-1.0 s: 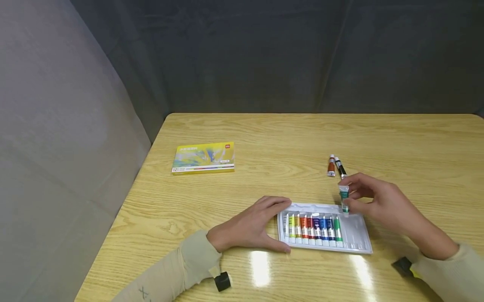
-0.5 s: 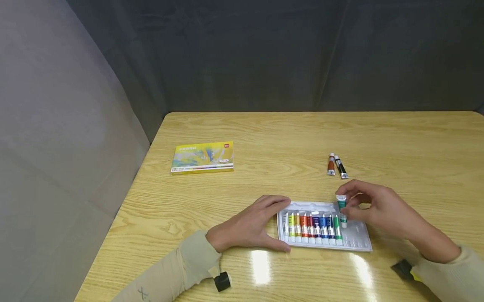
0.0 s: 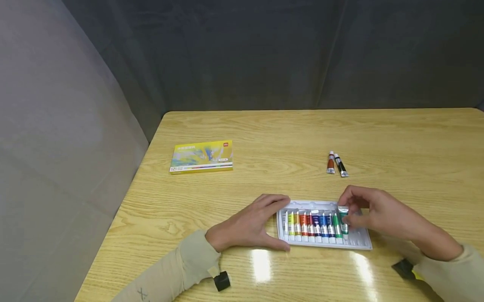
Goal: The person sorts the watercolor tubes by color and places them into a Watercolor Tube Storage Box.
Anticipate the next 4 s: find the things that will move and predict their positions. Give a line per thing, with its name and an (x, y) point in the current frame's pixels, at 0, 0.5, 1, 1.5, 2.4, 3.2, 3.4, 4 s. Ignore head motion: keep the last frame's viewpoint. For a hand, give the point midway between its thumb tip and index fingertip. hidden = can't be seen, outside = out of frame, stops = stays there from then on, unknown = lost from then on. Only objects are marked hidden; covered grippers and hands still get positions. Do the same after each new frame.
right hand: (346, 213) (345, 217) (344, 216) (344, 215) (344, 208) (353, 196) (354, 188) (348, 169)

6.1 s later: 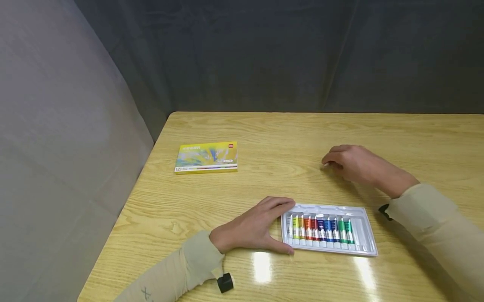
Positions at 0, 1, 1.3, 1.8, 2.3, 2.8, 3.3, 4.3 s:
brown paint tube: (327, 165) (336, 180) (340, 184) (347, 193) (351, 201) (356, 219) (358, 225) (358, 234)
right hand: (332, 166) (337, 174) (340, 178) (349, 186) (353, 193) (357, 208) (360, 212) (359, 220)

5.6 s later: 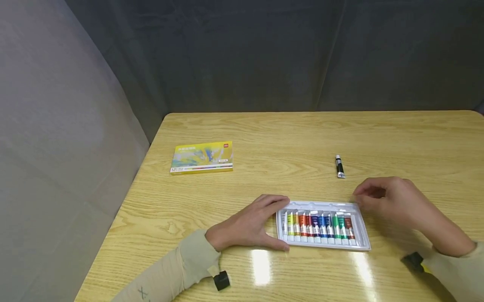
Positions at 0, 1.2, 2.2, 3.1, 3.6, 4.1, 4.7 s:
black paint tube: (340, 167) (340, 167) (334, 170) (349, 185) (353, 200) (357, 216) (358, 227)
right hand: (358, 197) (347, 169) (339, 172) (347, 178) (354, 193) (356, 205) (357, 217)

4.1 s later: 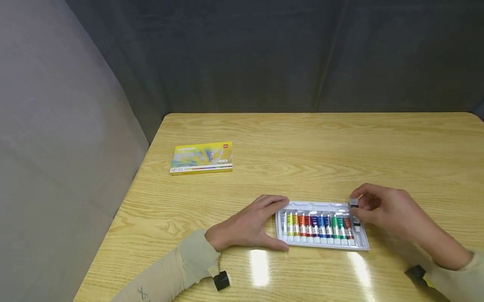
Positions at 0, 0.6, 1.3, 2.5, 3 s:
black paint tube: (355, 216) (356, 227) (356, 230) stops
right hand: (355, 205) (355, 217) (355, 220) (348, 215) unknown

